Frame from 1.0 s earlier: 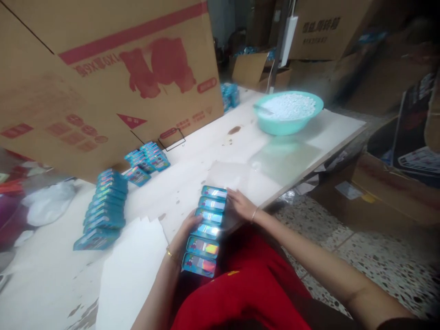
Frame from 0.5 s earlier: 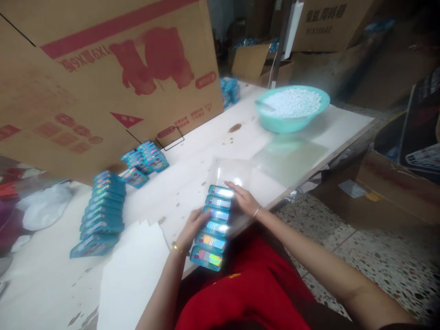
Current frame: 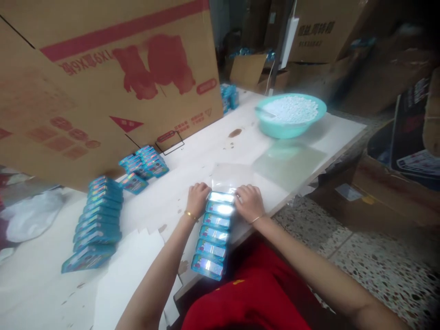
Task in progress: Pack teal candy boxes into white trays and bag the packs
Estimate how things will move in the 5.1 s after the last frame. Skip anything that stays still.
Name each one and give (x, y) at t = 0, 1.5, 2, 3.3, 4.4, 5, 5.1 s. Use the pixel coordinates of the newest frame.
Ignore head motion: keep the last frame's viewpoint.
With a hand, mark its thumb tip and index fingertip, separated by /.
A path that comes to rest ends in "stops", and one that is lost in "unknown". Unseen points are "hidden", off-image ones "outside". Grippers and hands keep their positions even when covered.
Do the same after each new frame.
tray of six teal candy boxes: (214, 235) (211, 237) (209, 240) (210, 257) (209, 263) (207, 254) (206, 257)
clear plastic bag: (230, 180) (210, 179) (202, 188) (197, 223) (194, 234) (190, 231) (193, 238)
left hand: (210, 195)/(212, 193) (193, 199)/(195, 204) (188, 210)/(191, 211) (193, 263)/(193, 268) (189, 280)/(190, 287) (186, 277)/(187, 288) (190, 288)/(189, 299)
right hand: (235, 195)/(236, 198) (222, 194)/(222, 198) (216, 204)/(217, 208) (224, 239)/(229, 243) (223, 247)/(227, 250) (218, 249)/(226, 254) (221, 257)/(229, 261)

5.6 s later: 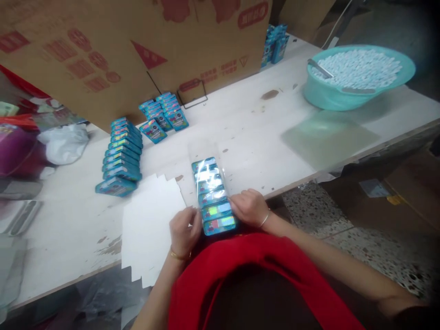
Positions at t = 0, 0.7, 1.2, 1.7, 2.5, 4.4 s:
tray of six teal candy boxes: (213, 196) (208, 175) (200, 155) (197, 149) (241, 154) (239, 154)
clear plastic bag: (210, 181) (208, 175) (200, 156) (198, 153) (238, 155) (239, 154)
left hand: (198, 213)/(198, 221) (209, 207)/(205, 199) (203, 181)/(201, 182) (199, 174)/(198, 177) (265, 176)/(263, 171) (192, 146)/(214, 162)
right hand: (229, 200)/(235, 205) (226, 200)/(223, 189) (215, 175)/(214, 169) (213, 166)/(216, 168) (279, 130)/(276, 136) (275, 145)/(268, 158)

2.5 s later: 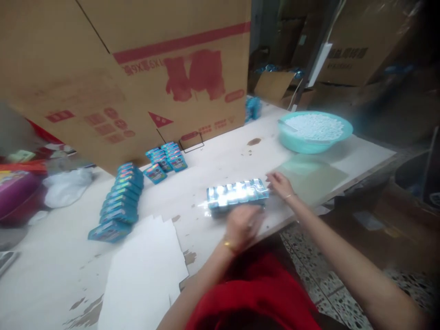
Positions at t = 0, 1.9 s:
left hand: (259, 217)/(257, 211) (194, 190)/(213, 203)
right hand: (267, 174)/(266, 178) (266, 186)/(262, 198)

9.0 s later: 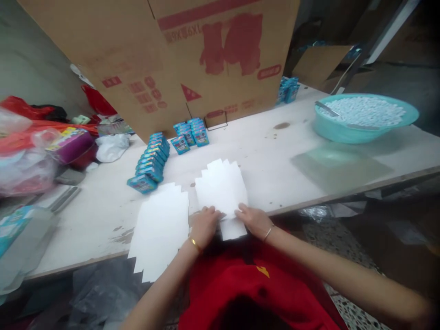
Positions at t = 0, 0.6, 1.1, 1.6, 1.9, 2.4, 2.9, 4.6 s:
white and teal folding cardboard tray: (222, 195) (224, 190) (221, 185) (222, 188) (221, 187) (220, 189) (221, 187) (233, 196)
left hand: (217, 216)/(219, 219) (232, 237)/(230, 216) (224, 212)/(226, 198) (227, 213)/(213, 198) (223, 210)/(209, 199) (216, 194)/(215, 199) (223, 197)/(218, 198) (246, 203)/(248, 201)
right hand: (242, 214)/(238, 216) (245, 225)/(231, 217) (239, 216)/(227, 210) (231, 214)/(229, 216) (230, 215)/(230, 219) (251, 197)/(250, 198) (235, 202)/(233, 195) (251, 189)/(243, 182)

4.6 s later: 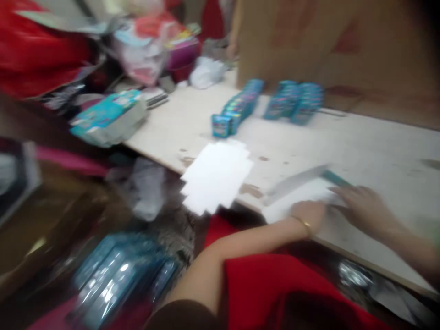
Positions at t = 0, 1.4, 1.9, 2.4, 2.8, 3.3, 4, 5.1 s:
white and teal folding cardboard tray: (306, 194) (327, 198) (326, 195) (337, 185) (332, 184) (329, 185) (341, 199) (320, 190)
left hand: (324, 214)/(323, 212) (294, 216)/(308, 209) (307, 207)/(296, 207) (314, 198)/(299, 172) (305, 199)/(301, 176) (304, 200)/(299, 178) (326, 199)/(320, 197) (306, 201)/(302, 199)
right hand: (344, 206)/(333, 190) (331, 220)/(321, 215) (327, 241)/(324, 215) (333, 211)/(327, 209) (320, 213)/(318, 204) (315, 215)/(305, 213) (366, 216)/(355, 207) (335, 204)/(327, 201)

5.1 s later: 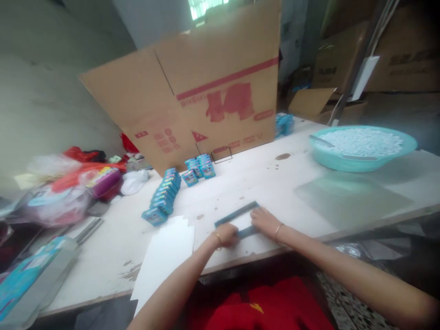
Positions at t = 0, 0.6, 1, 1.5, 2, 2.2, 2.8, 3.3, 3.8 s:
white and teal folding cardboard tray: (239, 223) (234, 201) (229, 188) stops
bunch of three teal candy boxes: (208, 169) (208, 169) (207, 166) (209, 159) (229, 179) (228, 178) (225, 176) stops
bunch of three teal candy boxes: (192, 174) (192, 174) (192, 174) (192, 174) (192, 174) (192, 174) (196, 172) (197, 174) (198, 183)
left hand: (238, 237)/(236, 238) (208, 176)/(204, 161) (209, 173)/(207, 159) (210, 165)/(203, 148) (227, 183)/(227, 165) (226, 184)/(227, 163) (197, 176)/(194, 161) (200, 176)/(193, 164) (203, 188)/(188, 172)
right hand: (256, 224)/(252, 224) (247, 208)/(248, 193) (241, 195)/(240, 181) (241, 194)/(241, 178) (241, 195)/(242, 179) (240, 195)/(242, 179) (234, 193)/(239, 180) (234, 193)/(239, 180) (239, 189)/(242, 178)

